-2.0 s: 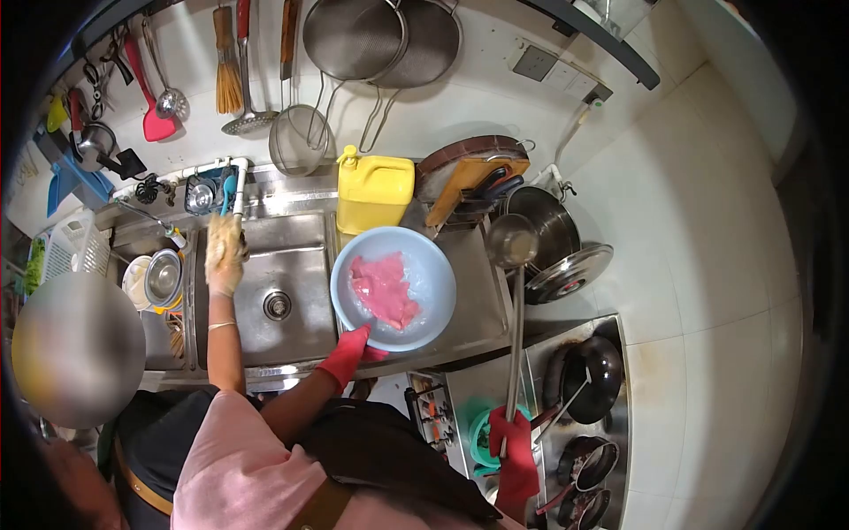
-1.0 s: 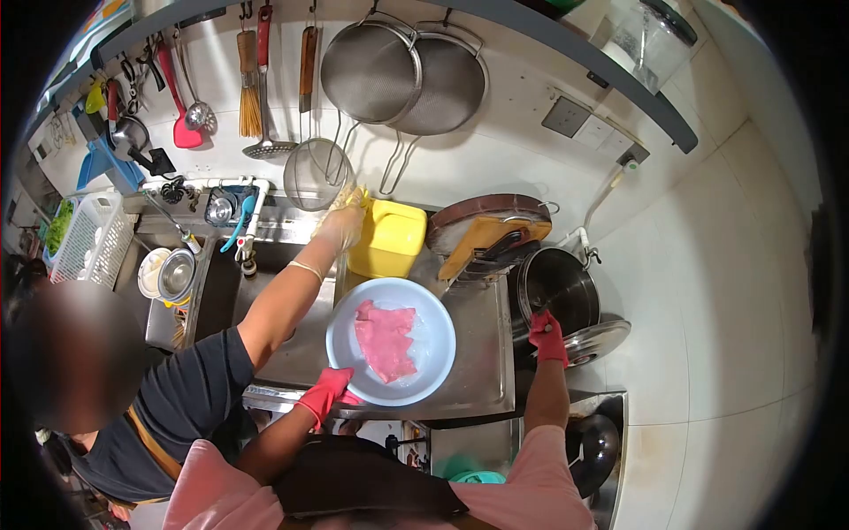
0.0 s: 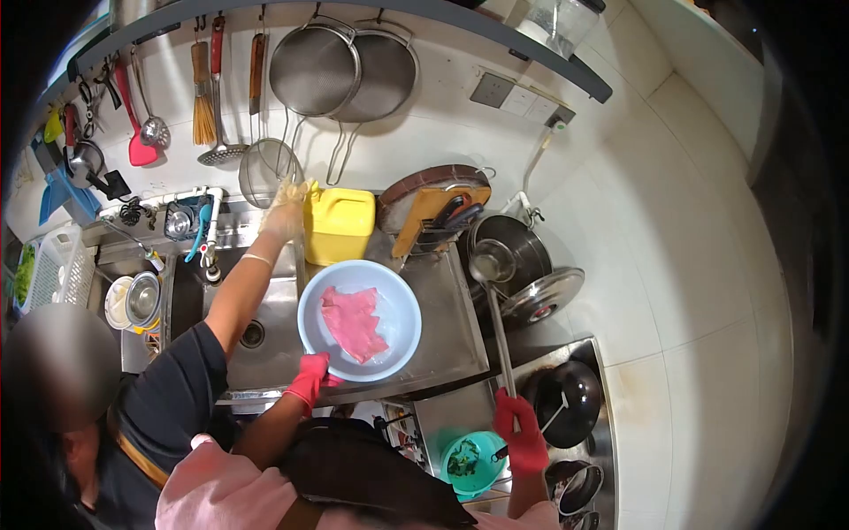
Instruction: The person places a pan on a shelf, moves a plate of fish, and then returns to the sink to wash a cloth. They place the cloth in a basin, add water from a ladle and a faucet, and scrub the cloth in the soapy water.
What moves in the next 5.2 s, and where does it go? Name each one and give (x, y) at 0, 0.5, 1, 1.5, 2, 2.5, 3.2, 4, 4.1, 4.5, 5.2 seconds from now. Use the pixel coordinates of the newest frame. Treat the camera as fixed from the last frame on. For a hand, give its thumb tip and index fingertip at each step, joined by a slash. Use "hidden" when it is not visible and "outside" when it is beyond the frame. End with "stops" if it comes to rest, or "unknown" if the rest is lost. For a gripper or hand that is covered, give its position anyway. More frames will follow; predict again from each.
long-handled steel ladle: (499, 325) (435, 368) (430, 348) (441, 335) (501, 284) (498, 274) (511, 306) (430, 364) (431, 357) (439, 331) (484, 305)
right hand: (508, 411)/(504, 405) (468, 470)/(466, 469) (452, 460)/(457, 455) (469, 452)/(476, 446) (480, 316)/(481, 325) (494, 265)/(497, 271) (517, 374)/(512, 377) (447, 479)/(447, 470) (445, 477)/(447, 467) (464, 465)/(471, 454) (453, 346)/(462, 347)

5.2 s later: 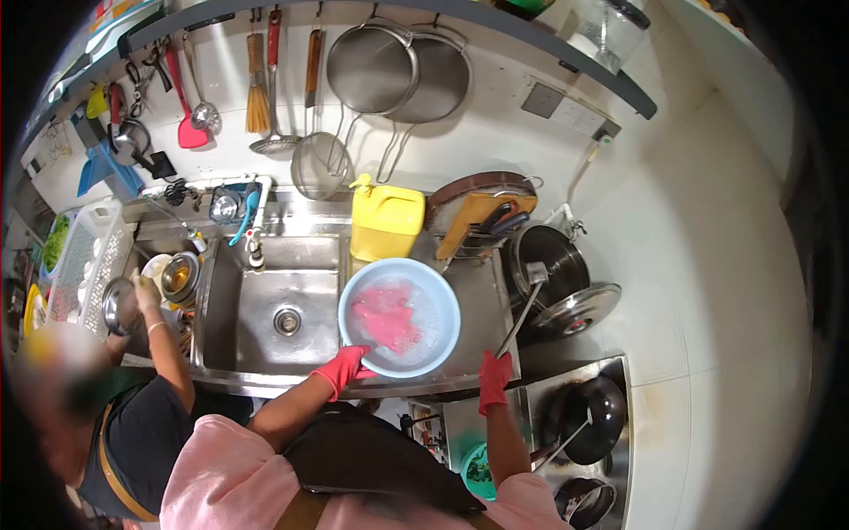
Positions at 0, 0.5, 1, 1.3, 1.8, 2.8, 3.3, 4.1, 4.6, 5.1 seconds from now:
light blue plastic basin: (399, 318) (395, 323) (365, 334) (327, 334) (297, 325) (272, 301) (271, 295) (279, 304) (295, 334) (365, 341)
left hand: (369, 348)/(372, 351) (361, 359)/(361, 359) (340, 380)/(341, 379) (310, 382)/(311, 378) (290, 371)/(291, 370) (267, 340)/(267, 341) (264, 336)/(264, 336) (270, 345)/(269, 343) (280, 380)/(279, 376) (332, 381)/(332, 378)
right hand: (489, 351)/(497, 353) (474, 360)/(498, 348) (445, 314)/(452, 301) (394, 287)/(398, 271) (257, 254)/(268, 241) (257, 236)/(257, 229) (255, 236)/(268, 235) (243, 256)/(253, 259) (340, 262)/(340, 258) (422, 342)/(425, 340)

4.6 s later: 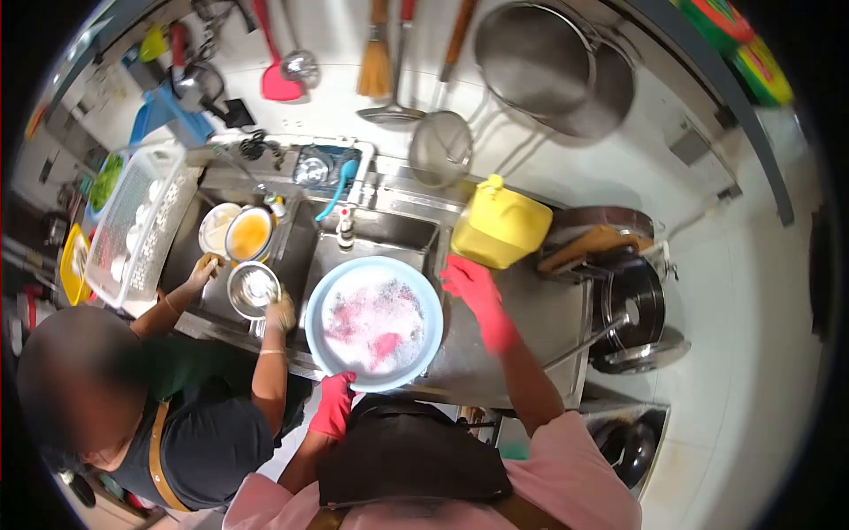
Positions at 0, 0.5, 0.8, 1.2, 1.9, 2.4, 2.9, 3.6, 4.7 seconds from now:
light blue plastic basin: (374, 323) (450, 347) (483, 348) (490, 347) stops
pink cloth: (373, 334) (373, 334) (373, 334) (479, 349) (465, 341) (464, 361) (468, 346) stops
left hand: (352, 375)/(349, 367) (408, 386)/(407, 380) (439, 373)/(435, 368) (479, 370)/(495, 337) (472, 322)/(475, 327) (474, 331)/(470, 339) (473, 331)/(457, 329) (472, 329)/(474, 336) (473, 330)/(478, 337)
right hand: (451, 271)/(449, 262) (507, 362)/(510, 359) (531, 374)/(538, 368) (487, 375)/(511, 344) (479, 334)/(476, 332) (494, 329)/(496, 334) (483, 339)/(480, 341) (496, 332)/(497, 338) (488, 327)/(489, 333)

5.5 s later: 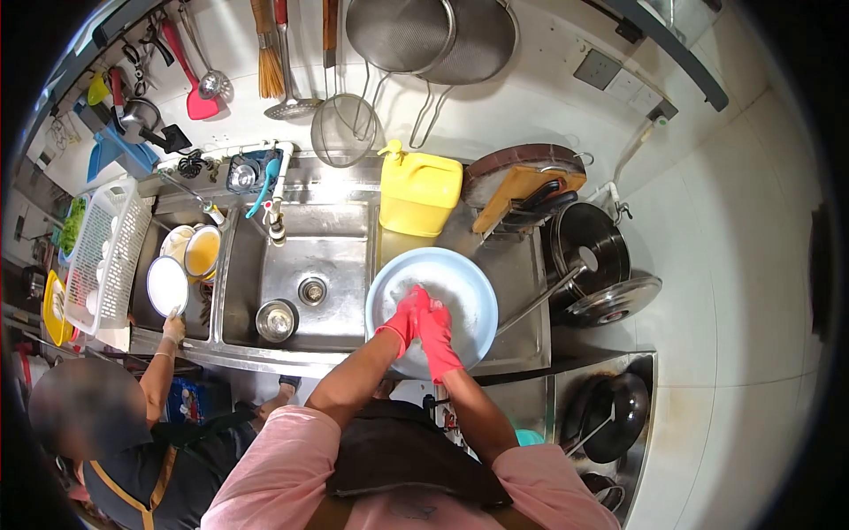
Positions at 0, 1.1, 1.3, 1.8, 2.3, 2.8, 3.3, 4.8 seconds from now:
pink cloth: (419, 305) (432, 315) (429, 321) (431, 315) (424, 315) (414, 311) (425, 313) (441, 305)
left hand: (421, 286)/(432, 290) (424, 284)/(436, 290) (430, 295)/(436, 286) (417, 300)/(426, 284) (419, 321)/(413, 311) (416, 294)/(426, 301) (413, 304)/(405, 302) (438, 301)/(443, 299)
right hand: (424, 291)/(415, 300) (452, 308)/(454, 299) (456, 316)/(454, 304) (450, 311)/(455, 305) (434, 317)/(438, 316) (416, 298)/(410, 309) (443, 299)/(446, 298) (459, 303)/(464, 292)

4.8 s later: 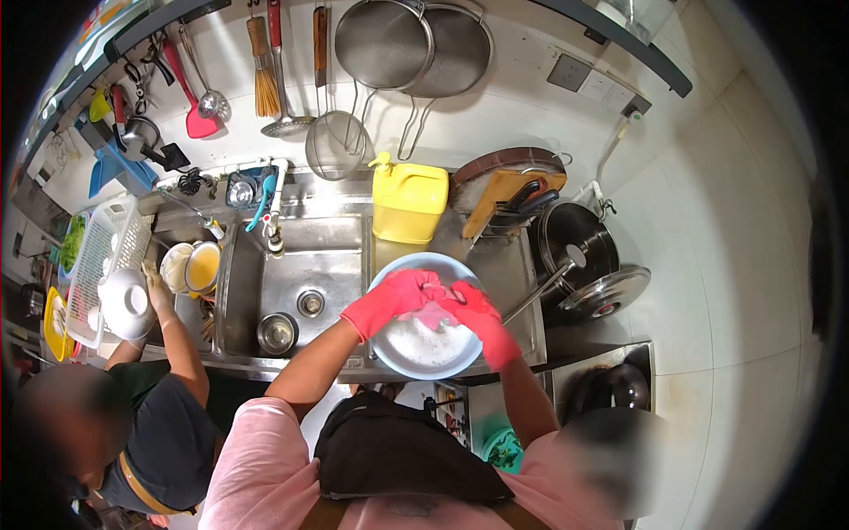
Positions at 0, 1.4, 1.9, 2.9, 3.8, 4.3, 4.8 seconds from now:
pink cloth: (434, 302) (439, 291) (426, 307) (429, 313) (426, 305) (417, 285) (446, 289)
left hand: (431, 298)/(435, 295) (435, 261)/(451, 268) (409, 289)/(423, 295) (436, 309)/(445, 314) (433, 310)/(430, 310) (406, 265)/(414, 263) (440, 259)/(452, 259)
right hand: (452, 300)/(455, 290) (449, 275)/(447, 267) (441, 288)/(435, 281) (430, 291)/(422, 283) (431, 281)/(427, 285) (450, 306)/(446, 290) (455, 293)/(461, 278)

